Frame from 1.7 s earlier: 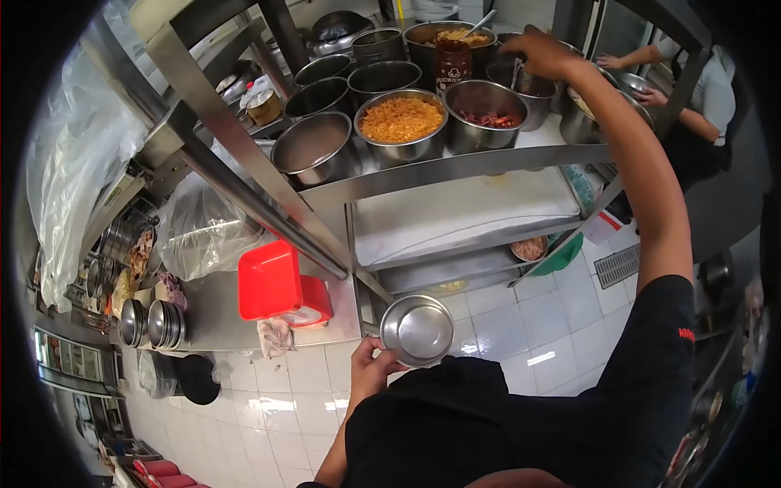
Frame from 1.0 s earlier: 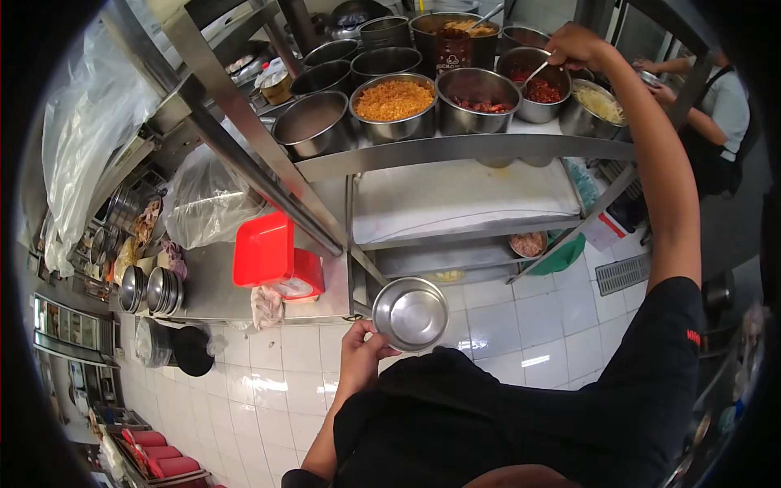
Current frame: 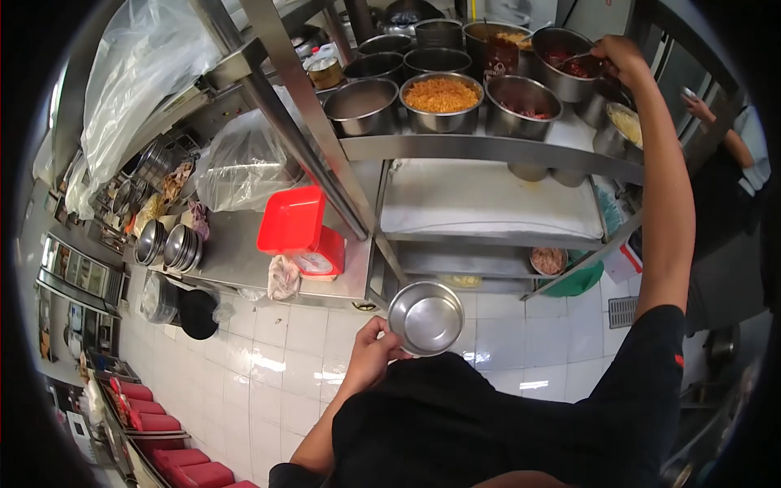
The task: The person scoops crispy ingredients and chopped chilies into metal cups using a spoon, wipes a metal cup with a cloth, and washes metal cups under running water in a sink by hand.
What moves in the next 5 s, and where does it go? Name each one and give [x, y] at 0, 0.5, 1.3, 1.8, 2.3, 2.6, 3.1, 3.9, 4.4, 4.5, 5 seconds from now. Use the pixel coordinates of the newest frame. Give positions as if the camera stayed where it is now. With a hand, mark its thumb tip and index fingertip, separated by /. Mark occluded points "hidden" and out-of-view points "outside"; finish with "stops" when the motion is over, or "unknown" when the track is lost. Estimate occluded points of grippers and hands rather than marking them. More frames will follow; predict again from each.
clean steel cup: [426, 317] [445, 303] [206, 320] [231, 270] [211, 273] stops
steel cup with chili residue: [566, 65] [586, 142] [172, 305] [194, 269] [209, 265] [219, 254] [212, 249] [220, 247] [201, 249] [201, 248] [205, 240]
metal spoon: [575, 59] [601, 104] [196, 268] hidden hidden hidden hidden [242, 257] [247, 255] [248, 254] [209, 237]
left hand: [400, 335]/[394, 333] [408, 314]/[398, 312] [216, 320]/[215, 322] [243, 263]/[243, 266] [217, 247]/[210, 237] [232, 244]/[226, 220] [231, 250]/[215, 227] [214, 235]/[216, 231] [188, 255]/[202, 239] [188, 253]/[202, 238] [189, 243]/[205, 229]
right hand: [594, 44]/[595, 49] [635, 94]/[626, 79] [192, 259]/[196, 248] [223, 265]/[222, 266] [240, 273]/[236, 272] [245, 271]/[242, 270] [248, 267]/[248, 263] [247, 262]/[247, 259] [257, 265]/[255, 259] [259, 266]/[256, 257] [216, 246]/[218, 242]

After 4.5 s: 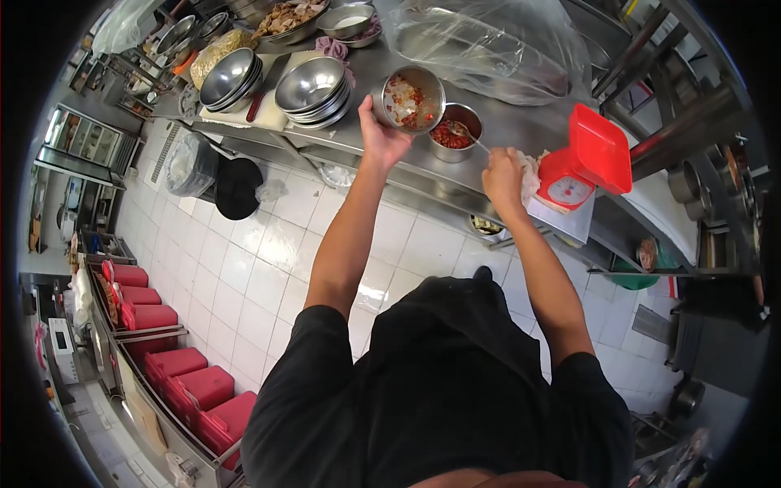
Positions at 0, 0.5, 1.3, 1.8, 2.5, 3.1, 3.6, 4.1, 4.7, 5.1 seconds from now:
clean steel cup: [455, 132] [455, 132] [455, 132] [453, 133] [665, 255] [737, 276] [752, 188] [734, 181] [734, 181] hidden
steel cup with chili residue: [410, 100] [430, 93] [404, 131] [369, 181] [500, 214] [613, 246] [624, 237] [636, 235] [705, 314] [708, 350]
metal spoon: [472, 139] [463, 95] [412, 123] [382, 193] [511, 234] [615, 264] [624, 252] [635, 250] [700, 324] [712, 364]
left hand: [367, 98]/[398, 86] [387, 85]/[419, 78] [369, 136]/[401, 119] [335, 189]/[365, 168] [493, 203]/[518, 200] [606, 233]/[614, 235] [618, 231]/[620, 228] [630, 220]/[636, 225] [708, 295]/[709, 308] [716, 335]/[711, 345]
right hand: [495, 162]/[495, 150] [486, 115]/[484, 110] [435, 115]/[441, 125] [478, 130]/[482, 129] [691, 249]/[689, 243] [752, 277]/[752, 271] unknown

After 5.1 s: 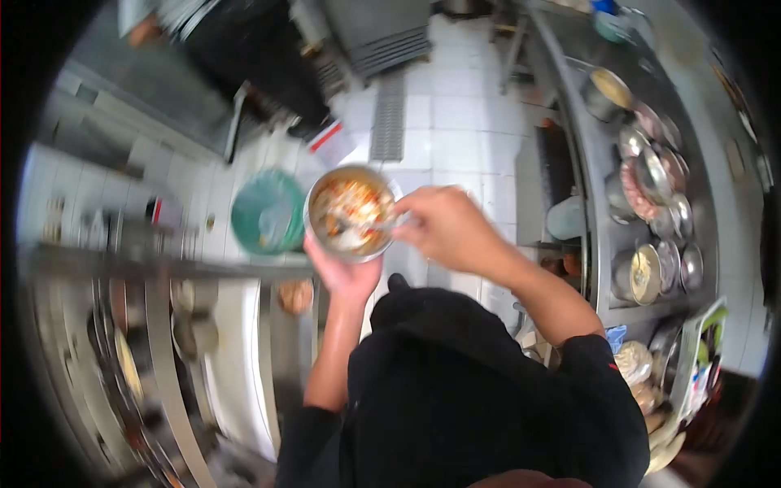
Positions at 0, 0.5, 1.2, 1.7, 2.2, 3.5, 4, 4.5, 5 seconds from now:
steel cup with chili residue: [351, 213] [429, 58] outside [584, 28] [593, 53] [570, 44] [568, 38] [578, 47] [586, 62]
metal spoon: [370, 226] [439, 65] outside [586, 33] [598, 54] [596, 52] hidden hidden hidden
left hand: [307, 225]/[338, 194] [402, 49]/[430, 52] outside [576, 17]/[586, 30] [587, 42]/[594, 55] [568, 34]/[568, 45] [567, 27]/[567, 40] [579, 39]/[573, 47] [587, 52]/[586, 65]
right hand: [398, 231]/[396, 210] [534, 55]/[539, 51] [628, 49]/[634, 59] [609, 44]/[610, 52] [603, 57]/[606, 62] [609, 53]/[609, 55] [611, 48]/[612, 50] [612, 45]/[613, 46] [617, 37]/[618, 40]

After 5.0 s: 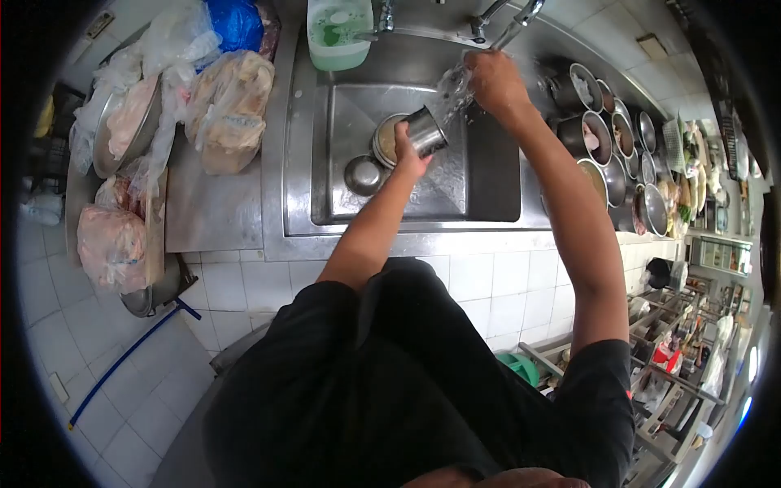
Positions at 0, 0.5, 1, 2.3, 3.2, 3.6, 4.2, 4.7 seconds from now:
steel cup with chili residue: [425, 132] [421, 131] [398, 142] [415, 126] [403, 136] [415, 124] [420, 111] [422, 114]
left hand: [403, 120]/[411, 125] [400, 121]/[410, 125] [376, 131]/[388, 136] [396, 113]/[415, 117] [383, 118]/[394, 131] [395, 109]/[422, 121] [396, 92]/[420, 102] [400, 95]/[422, 105]
right hand: [476, 70]/[472, 67] [472, 80]/[465, 71] [463, 63]/[457, 57] [424, 116]/[422, 116] [409, 71]/[406, 66] [431, 121]/[429, 113] [423, 116]/[428, 109] [416, 119]/[418, 114]

